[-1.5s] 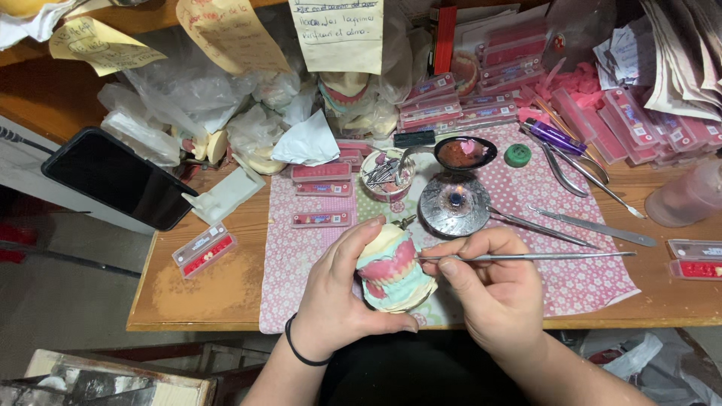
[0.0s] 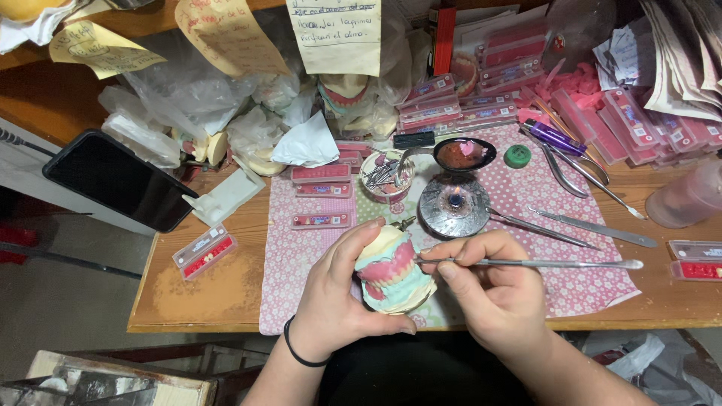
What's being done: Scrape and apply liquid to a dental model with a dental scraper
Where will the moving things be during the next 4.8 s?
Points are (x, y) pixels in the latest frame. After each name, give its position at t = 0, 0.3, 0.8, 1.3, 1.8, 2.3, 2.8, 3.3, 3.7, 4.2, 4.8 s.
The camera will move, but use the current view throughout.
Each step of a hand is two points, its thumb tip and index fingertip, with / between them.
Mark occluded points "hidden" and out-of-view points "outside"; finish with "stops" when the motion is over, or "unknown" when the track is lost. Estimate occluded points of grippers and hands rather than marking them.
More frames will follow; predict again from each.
double-ended metal dental scraper: (528, 263) (523, 242) (524, 237) (522, 241) (528, 249) (533, 257) (532, 271) (532, 276) (535, 291) (533, 291) (533, 255)
right hand: (448, 267)/(465, 264) (452, 256)/(470, 249) (453, 257)/(471, 249) (449, 258)/(465, 251) (451, 260)/(467, 255) (450, 270)/(469, 262) (441, 272)/(461, 268) (440, 274)/(458, 270) (441, 279)/(460, 281) (439, 278)/(456, 279) (446, 265)/(465, 259)

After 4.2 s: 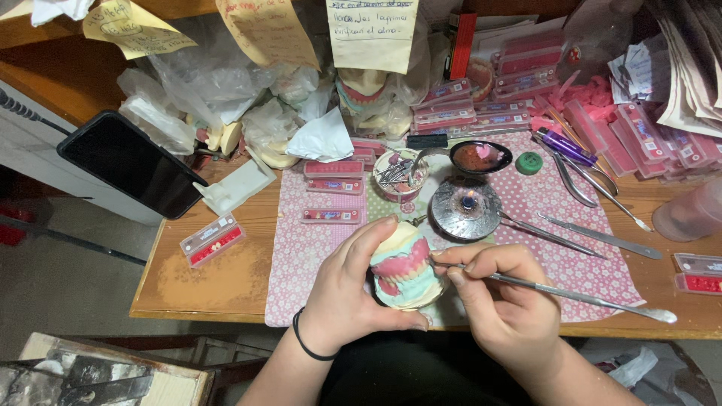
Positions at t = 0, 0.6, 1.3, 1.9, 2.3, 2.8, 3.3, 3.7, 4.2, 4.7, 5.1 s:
double-ended metal dental scraper: (551, 291) (550, 256) (550, 261) (547, 299) (544, 306) (542, 310) (539, 317) (529, 333) (535, 329) (548, 283) (553, 275)
right hand: (455, 274)/(472, 276) (461, 262)/(482, 257) (458, 267)/(477, 261) (450, 280)/(472, 278) (446, 285)/(465, 283) (443, 285)/(462, 285) (444, 288)/(458, 288) (438, 293)/(453, 299) (447, 289)/(457, 297) (452, 275)/(473, 273) (456, 275)/(478, 269)

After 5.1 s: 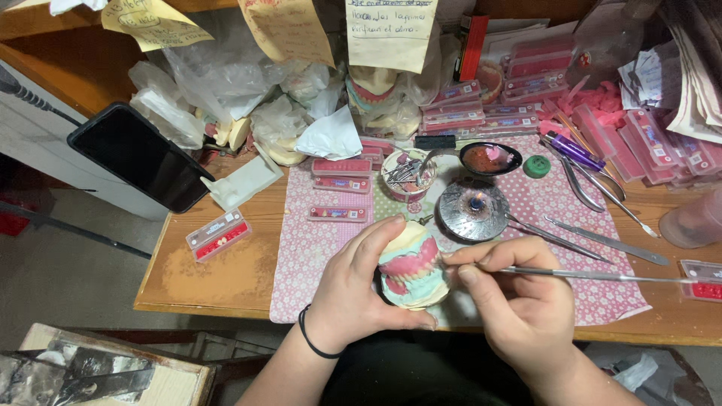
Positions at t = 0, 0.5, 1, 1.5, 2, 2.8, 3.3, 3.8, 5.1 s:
double-ended metal dental scraper: (566, 274) (562, 274) (558, 271) (564, 296) (561, 312) (557, 283) (572, 262) (591, 256) (666, 288)
left hand: (430, 326)/(396, 224) (429, 326)/(397, 224) (431, 324)/(397, 225) (430, 326)/(398, 225) (429, 327)/(397, 222) (429, 326)/(397, 225) (428, 323)/(396, 225) (429, 324)/(396, 224) (424, 309)/(393, 219)
right hand: (468, 272)/(490, 267) (460, 273)/(479, 267) (458, 273)/(477, 271) (464, 281)/(480, 284) (459, 281)/(474, 283) (459, 275)/(476, 271) (474, 274)/(493, 268) (498, 263)/(523, 259) (617, 217)/(587, 196)

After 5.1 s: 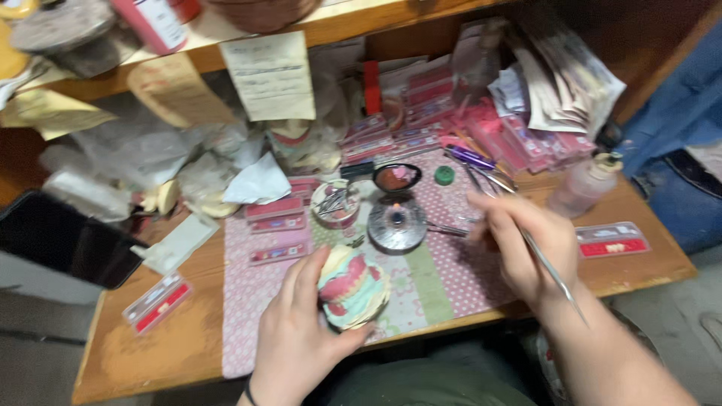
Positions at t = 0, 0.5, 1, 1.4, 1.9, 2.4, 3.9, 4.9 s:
dental model with pink wax gums on articulator: (353, 286) (341, 280) (336, 276) (326, 289) (328, 295) (319, 301) (305, 296) (305, 278)
double-ended metal dental scraper: (539, 257) (581, 213) (464, 306) (431, 300) (431, 293) (431, 293) (418, 292) (419, 296)
translucent squeeze bottle with pink liquid and metal nozzle: (584, 186) (587, 187) (433, 279) (393, 286) (394, 283) (395, 284) (383, 289) (382, 288)
left hand: (368, 326)/(321, 249) (353, 323)/(308, 246) (349, 313)/(307, 247) (330, 338)/(307, 245) (327, 345)/(315, 249) (309, 351)/(310, 248) (265, 308)/(305, 249) (321, 313)/(264, 256)
right hand: (492, 209)/(470, 196) (561, 196)/(596, 174) (423, 314)/(437, 250) (386, 335)/(391, 261) (383, 326)/(397, 259) (384, 325)/(396, 260) (376, 324)/(390, 263) (375, 323)/(389, 264)

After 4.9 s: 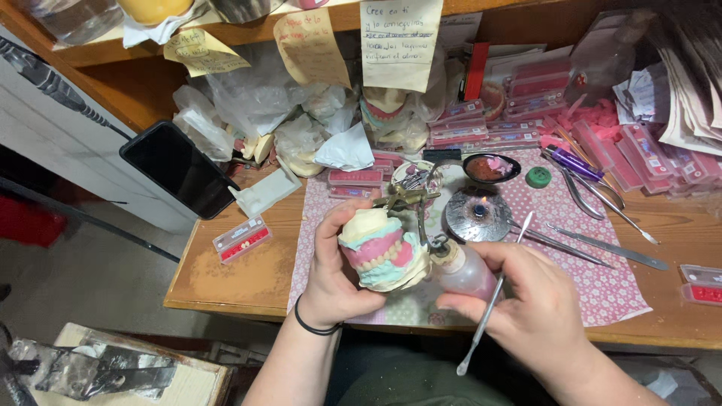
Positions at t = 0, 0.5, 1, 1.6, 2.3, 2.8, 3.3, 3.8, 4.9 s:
dental model with pink wax gums on articulator: (384, 246) (393, 267) (394, 261) (400, 257) (398, 260) (399, 266) (398, 266) (395, 264) (392, 263)
double-ended metal dental scraper: (495, 292) (644, 254) (709, 223) (535, 271) (509, 257) (505, 272) (511, 270) (504, 290) (499, 286)
translucent squeeze bottle with pink liquid and metal nozzle: (463, 273) (639, 210) outside (666, 214) stops
left hand: (390, 283)/(353, 216) (406, 317)/(362, 238) (410, 307)/(370, 229) (413, 306)/(379, 225) (409, 302)/(378, 226) (411, 300)/(382, 237) (409, 299)/(384, 236) (410, 299)/(381, 234) (408, 303)/(378, 234)
right hand: (442, 306)/(468, 253) (597, 233)/(639, 194) (701, 215)/outside (462, 259)/(453, 250) (443, 258)/(452, 257) (441, 272)/(449, 270) (446, 274)/(458, 271) (439, 283)/(452, 282) (439, 284)/(453, 283)

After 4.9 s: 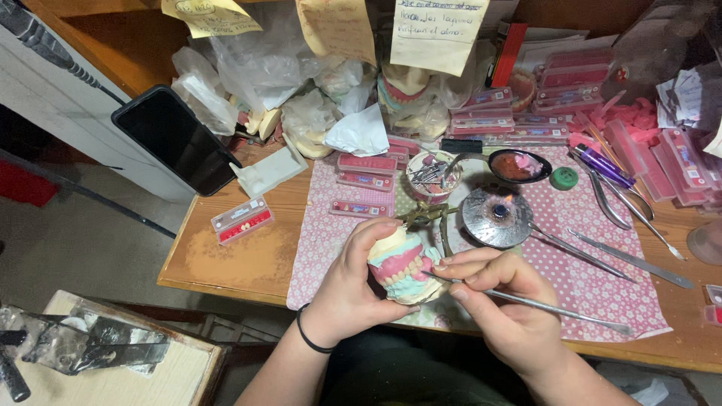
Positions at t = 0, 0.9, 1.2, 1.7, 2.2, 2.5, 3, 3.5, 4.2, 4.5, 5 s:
dental model with pink wax gums on articulator: (405, 263) (404, 260) (406, 261) (406, 261) (406, 255) (422, 255) stops
double-ended metal dental scraper: (525, 300) (510, 351) (508, 334) (521, 309) (675, 186) (653, 141) (675, 131) (629, 208) (602, 228) stops
translucent squeeze bottle with pink liquid and metal nozzle: (707, 244) (707, 244) (707, 244) (707, 244) (707, 244) (707, 244) (707, 244) (707, 244) outside (541, 294) (500, 304)
left hand: (419, 306)/(393, 230) (417, 301)/(390, 226) (419, 303)/(391, 227) (417, 302)/(391, 227) (416, 299)/(384, 216) (433, 301)/(398, 216) (437, 300)/(399, 218) (439, 301)/(395, 219) (436, 295)/(394, 229) stops
right hand: (457, 291)/(473, 292) (434, 307)/(455, 311) (439, 306)/(456, 306) (451, 290)/(468, 291) (580, 178)/(605, 172) (572, 158)/(593, 154) (592, 137)/(621, 147) (631, 224)/(652, 219) (706, 236)/outside (498, 310)/(529, 257) (466, 329)/(489, 273)

